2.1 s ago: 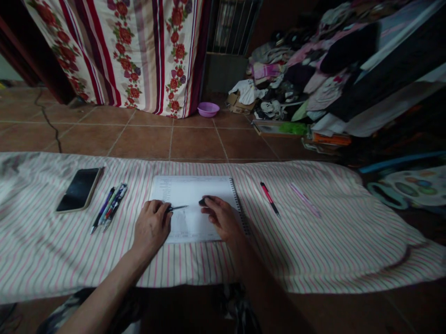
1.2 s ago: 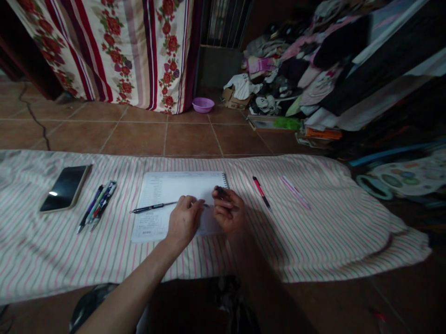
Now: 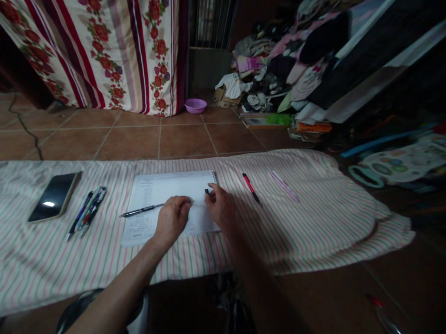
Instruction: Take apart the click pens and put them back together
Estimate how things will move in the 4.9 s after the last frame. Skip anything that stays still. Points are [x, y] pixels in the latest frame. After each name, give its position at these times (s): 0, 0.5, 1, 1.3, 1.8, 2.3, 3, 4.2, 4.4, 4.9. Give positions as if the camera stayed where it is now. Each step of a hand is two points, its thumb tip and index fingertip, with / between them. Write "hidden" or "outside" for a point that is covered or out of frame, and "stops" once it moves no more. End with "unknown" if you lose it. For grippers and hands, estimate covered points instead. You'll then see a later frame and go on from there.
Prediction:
short black pen top section: [209, 193] [205, 196] [205, 197] [203, 198] stops
left hand: [188, 204]/[190, 203] [185, 205]/[187, 204] [184, 206]/[188, 204] [183, 205]/[188, 203] [185, 205]/[190, 204] [184, 204]/[189, 201] [186, 203]/[190, 201] [198, 210]/[204, 204] [202, 212]/[206, 204] [202, 213]/[207, 206]
right hand: [208, 195]/[207, 186] [202, 199]/[203, 193] [203, 200]/[200, 196] [198, 202]/[195, 199] [189, 205]/[187, 200] [189, 205]/[186, 200] [200, 191]/[199, 190] [211, 185]/[212, 189] [211, 186]/[212, 187] [208, 188]/[209, 188]

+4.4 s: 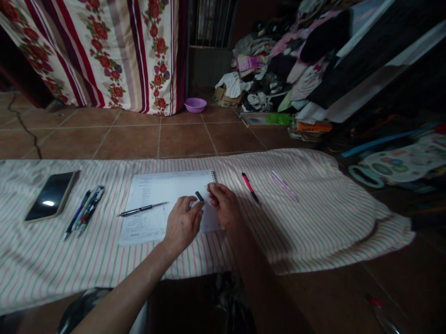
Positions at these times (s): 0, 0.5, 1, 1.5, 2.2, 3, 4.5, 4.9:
small pen clicker plunger: [208, 188] [206, 188] [203, 189] [197, 193] [195, 196] [205, 193] [200, 197] [200, 197]
left hand: [201, 212]/[205, 203] [200, 213]/[206, 206] [196, 208]/[200, 202] [189, 201]/[190, 197] [188, 201]/[192, 201] [187, 203]/[193, 201] stops
right hand: [210, 185]/[210, 186] [207, 188]/[208, 187] [203, 189]/[205, 189] [197, 196]/[198, 194] [196, 198]/[197, 196] [205, 192]/[205, 191] [208, 192]/[204, 189] [209, 191]/[205, 189]

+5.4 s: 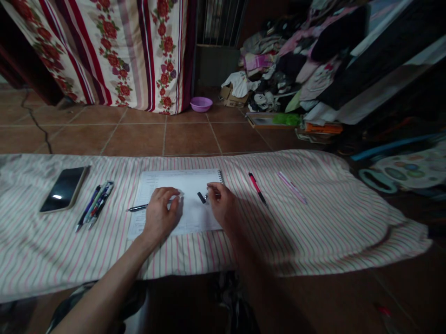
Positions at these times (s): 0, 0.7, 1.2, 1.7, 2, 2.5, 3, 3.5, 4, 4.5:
clear pen barrel with black grip: [146, 206] [149, 203] [148, 204] [150, 204] stops
thin black ink refill: hidden hidden hidden hidden hidden hidden [168, 196] [172, 193] [173, 192] [175, 191]
left hand: [176, 198]/[180, 195] [155, 208]/[157, 199] stops
right hand: [211, 189]/[207, 186] [177, 200]/[173, 198] [170, 201]/[167, 199] [171, 201]/[170, 202] [173, 198]/[170, 188] [175, 191]/[175, 191] [179, 189]/[179, 192] [184, 184]/[185, 188] [187, 181]/[189, 184] [187, 183]/[191, 183]

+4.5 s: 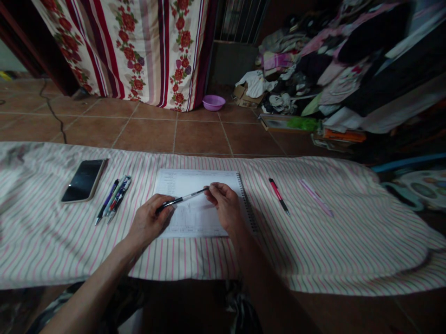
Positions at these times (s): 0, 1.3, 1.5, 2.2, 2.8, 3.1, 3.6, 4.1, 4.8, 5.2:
thin black ink refill: [196, 193] [208, 188] [209, 189] [211, 189] [211, 189] [212, 189] [213, 189] [206, 194] [203, 192] [196, 192]
left hand: [171, 207]/[175, 202] [162, 204]/[166, 200] [163, 204]/[168, 199] [167, 205]/[172, 198] [167, 203]/[171, 198] [168, 204]/[172, 195] [174, 203]/[177, 196] [198, 201]/[200, 193] [197, 199]/[199, 199] [192, 198]/[192, 199]
right hand: [210, 186]/[212, 186] [222, 182]/[224, 183] [223, 183]/[225, 183] [224, 184]/[227, 184] [225, 183]/[227, 184] [226, 184]/[228, 184] [227, 184]/[229, 184] [217, 188]/[218, 188] [217, 190]/[216, 186] [223, 190]/[221, 187]

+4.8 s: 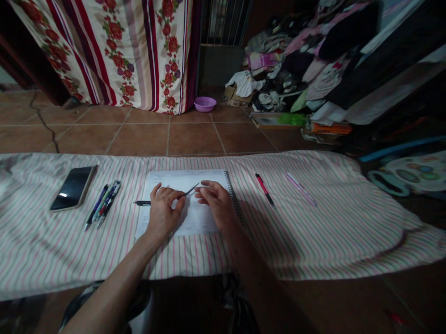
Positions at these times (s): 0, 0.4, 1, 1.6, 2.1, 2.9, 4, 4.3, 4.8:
clear pen barrel with black grip: [148, 202] [148, 202] [148, 202] [148, 202] [161, 203] [145, 192] [147, 192] [156, 195] [168, 199]
thin black ink refill: [190, 191] [183, 191] [191, 194] [193, 195] [197, 193] [197, 192] [195, 190] [201, 187] [210, 185]
left hand: [184, 197]/[186, 198] [179, 197]/[179, 198] [185, 199]/[187, 203] [179, 194]/[182, 203] [161, 203]/[169, 200] [152, 194]/[157, 189] [158, 196]/[161, 190] [163, 196]/[166, 192] [169, 201]/[173, 197]
right hand: [201, 187]/[202, 184] [208, 187]/[207, 184] [199, 198]/[191, 192] [197, 198]/[189, 194] [201, 192]/[195, 190] [201, 190]/[196, 189] [198, 190]/[192, 188] [202, 186]/[199, 185] [212, 182]/[210, 182]

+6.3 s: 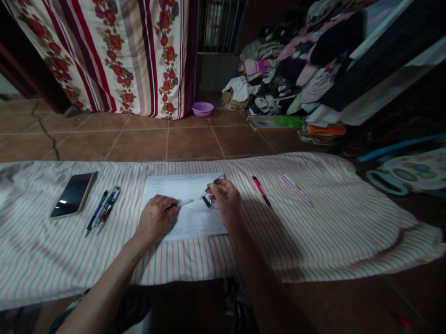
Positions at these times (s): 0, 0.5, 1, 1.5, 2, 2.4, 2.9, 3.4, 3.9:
thin black ink refill: [213, 184] [211, 184] [211, 184] [211, 185] [211, 184] [209, 185] [208, 185] [202, 188] [190, 195]
right hand: [211, 184]/[214, 182] [208, 184]/[211, 184] [211, 183]/[213, 182] [209, 183]/[212, 183] [207, 183]/[210, 184] [206, 185]/[209, 184] [205, 185]/[209, 185] [202, 186]/[206, 189] [193, 193]/[196, 194]

